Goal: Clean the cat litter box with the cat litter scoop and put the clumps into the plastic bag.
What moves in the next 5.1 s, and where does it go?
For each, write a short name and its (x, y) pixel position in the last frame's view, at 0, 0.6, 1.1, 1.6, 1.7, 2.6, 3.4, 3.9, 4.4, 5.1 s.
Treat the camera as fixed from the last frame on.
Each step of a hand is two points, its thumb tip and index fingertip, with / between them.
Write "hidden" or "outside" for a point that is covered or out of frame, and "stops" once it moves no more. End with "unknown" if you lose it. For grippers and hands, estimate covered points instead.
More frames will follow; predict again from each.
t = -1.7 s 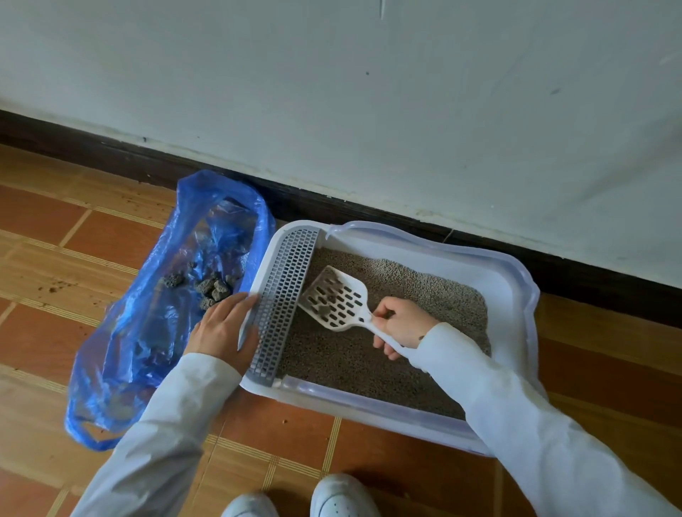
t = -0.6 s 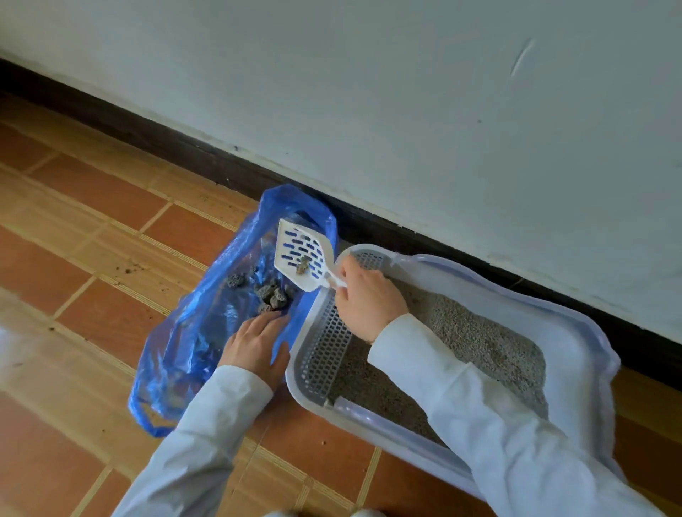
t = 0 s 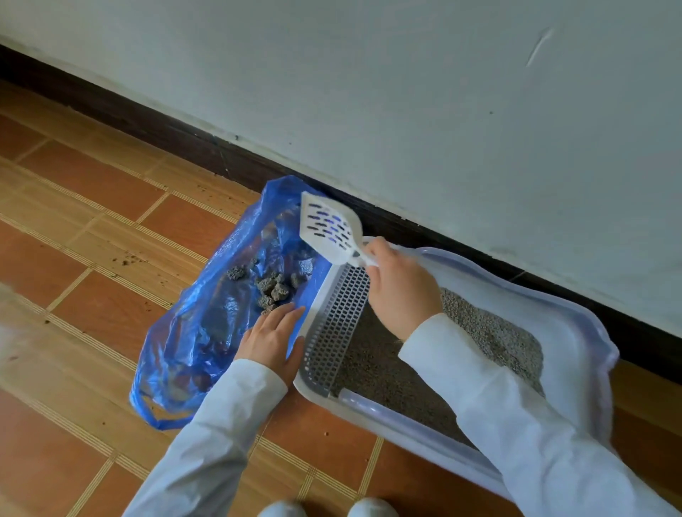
white slotted litter scoop: (339, 237) (500, 338) (535, 414) (477, 381) (479, 375) (473, 327) (287, 255) (416, 280) (448, 352) (390, 312)
left hand: (301, 338)/(301, 315) (341, 331)/(341, 309) (362, 345)/(362, 324) (346, 335)/(345, 313) (344, 333)/(343, 312) (339, 333)/(338, 313) (282, 333)/(282, 316) (307, 333)/(308, 314) (331, 334)/(330, 313) (328, 334)/(326, 311)
right hand: (375, 264)/(367, 250) (542, 363)/(531, 361) (572, 416)/(579, 423) (508, 391)/(502, 407) (510, 389)/(501, 399) (509, 364)/(499, 361) (335, 277)/(316, 250) (452, 309)/(442, 292) (484, 361)/(472, 352) (411, 322)/(411, 309)

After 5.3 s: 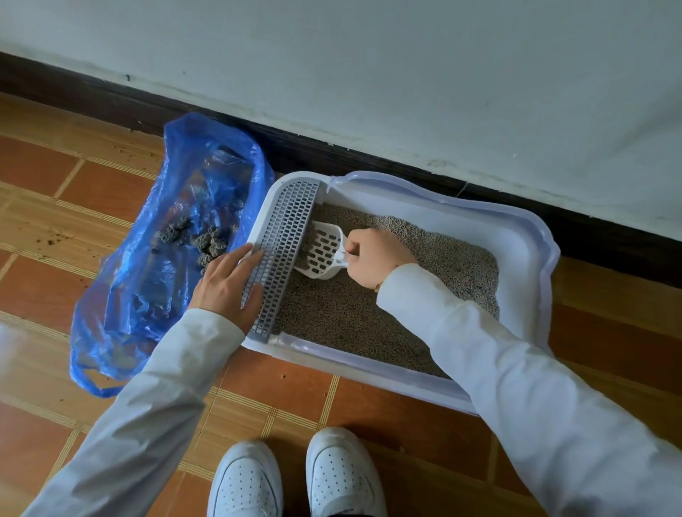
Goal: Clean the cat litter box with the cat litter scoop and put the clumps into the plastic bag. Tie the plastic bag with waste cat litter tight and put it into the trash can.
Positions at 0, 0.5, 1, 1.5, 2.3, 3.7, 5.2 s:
white slotted litter scoop: (325, 252) (358, 264) (390, 256) (305, 208) (187, 202) (447, 318) hidden
left hand: (259, 283)/(263, 257) (262, 283)/(264, 258) (264, 282)/(265, 259) (224, 279)/(226, 261) (178, 302)/(188, 286) (278, 287)/(286, 269) (110, 375)/(115, 372)
right hand: (352, 257)/(350, 257) (385, 274)/(381, 266) (420, 276)/(413, 266) (343, 224)/(334, 210) (236, 213)/(231, 196) (404, 288)/(413, 287) (201, 143)/(208, 140)

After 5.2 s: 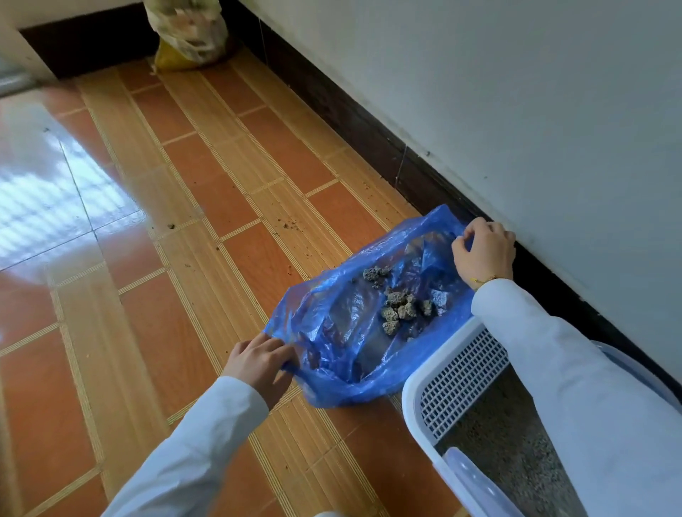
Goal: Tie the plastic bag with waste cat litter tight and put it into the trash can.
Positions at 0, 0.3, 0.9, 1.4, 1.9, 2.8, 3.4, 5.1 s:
blue plastic bag: (373, 307) (379, 307) (401, 286) (401, 289) (450, 232) (374, 277) (374, 276) (368, 303)
left hand: (292, 378)/(295, 377) (307, 314)/(312, 313) (354, 192)/(377, 194) (348, 187)/(379, 200) outside (417, 139)/(417, 153) (392, 121)/(439, 98) unknown
right hand: (464, 238)/(468, 238) (454, 243)/(458, 250) (485, 195)/(489, 184) (443, 258)/(450, 249) outside (408, 162)/(394, 88) (421, 131)/(421, 142) (527, 281)/(508, 292)

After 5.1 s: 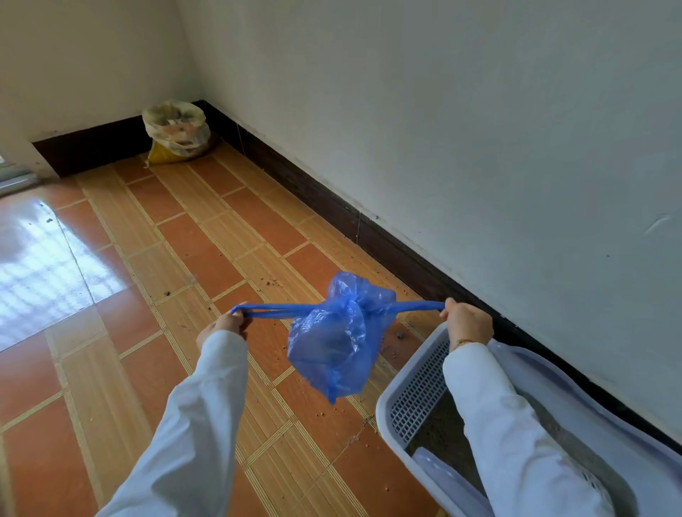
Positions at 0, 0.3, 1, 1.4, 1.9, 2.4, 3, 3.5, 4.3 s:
blue plastic bag: (339, 336) (340, 332) (353, 333) (348, 330) (355, 317) (337, 215) hidden hidden hidden
right hand: (451, 304)/(439, 314) (456, 289)/(444, 300) (348, 286)/(330, 254) (382, 268)/(380, 250) (387, 265)/(381, 256) (376, 166)/(369, 148) unknown

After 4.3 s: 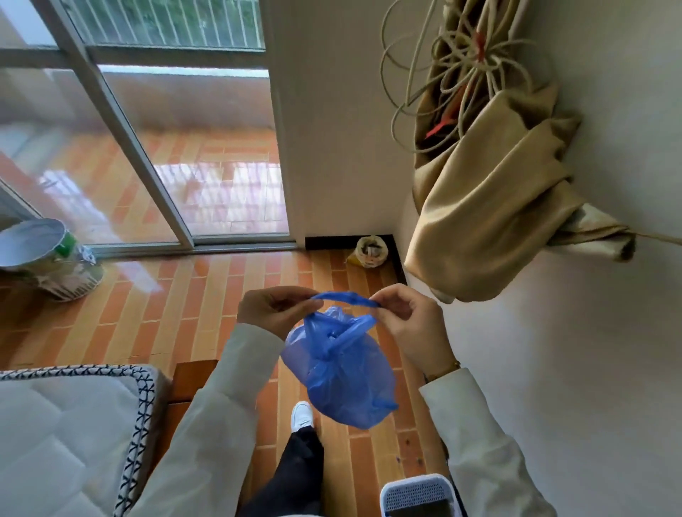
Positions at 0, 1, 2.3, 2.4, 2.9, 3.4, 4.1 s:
blue plastic bag: (341, 365) (208, 209) (5, 173) outside outside (4, 218) (4, 218)
left hand: (320, 304)/(321, 296) (157, 134)/(152, 126) outside outside outside outside outside
right hand: (371, 309)/(370, 302) (193, 128)/(191, 122) outside outside outside outside outside

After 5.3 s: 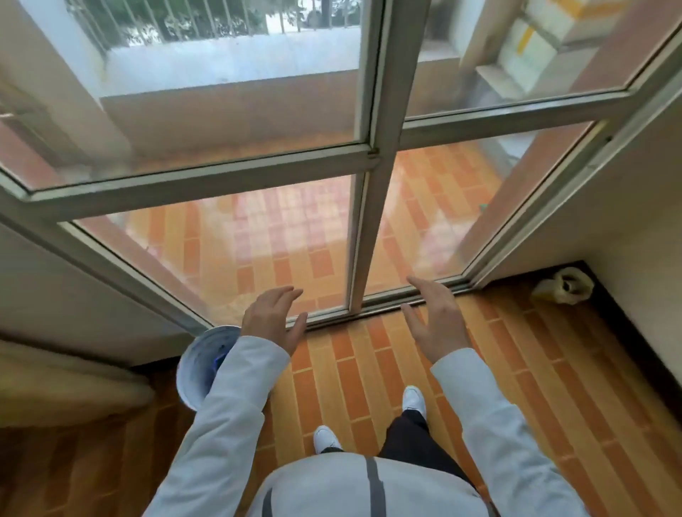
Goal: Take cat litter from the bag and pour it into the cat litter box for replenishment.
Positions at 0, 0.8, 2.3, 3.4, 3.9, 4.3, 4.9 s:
cream and yellow cat litter bag: (565, 287) (565, 287) (565, 287) (567, 290) (589, 294) (667, 278) outside
left hand: (303, 314)/(299, 294) (607, 306)/(602, 289) (625, 246)/(616, 246) (556, 287)/(546, 286) (575, 281)/(569, 283) (648, 260)/(636, 262) outside
right hand: (405, 305)/(407, 279) outside (679, 264)/(681, 261) (587, 290)/(590, 292) (615, 303)/(616, 303) outside outside

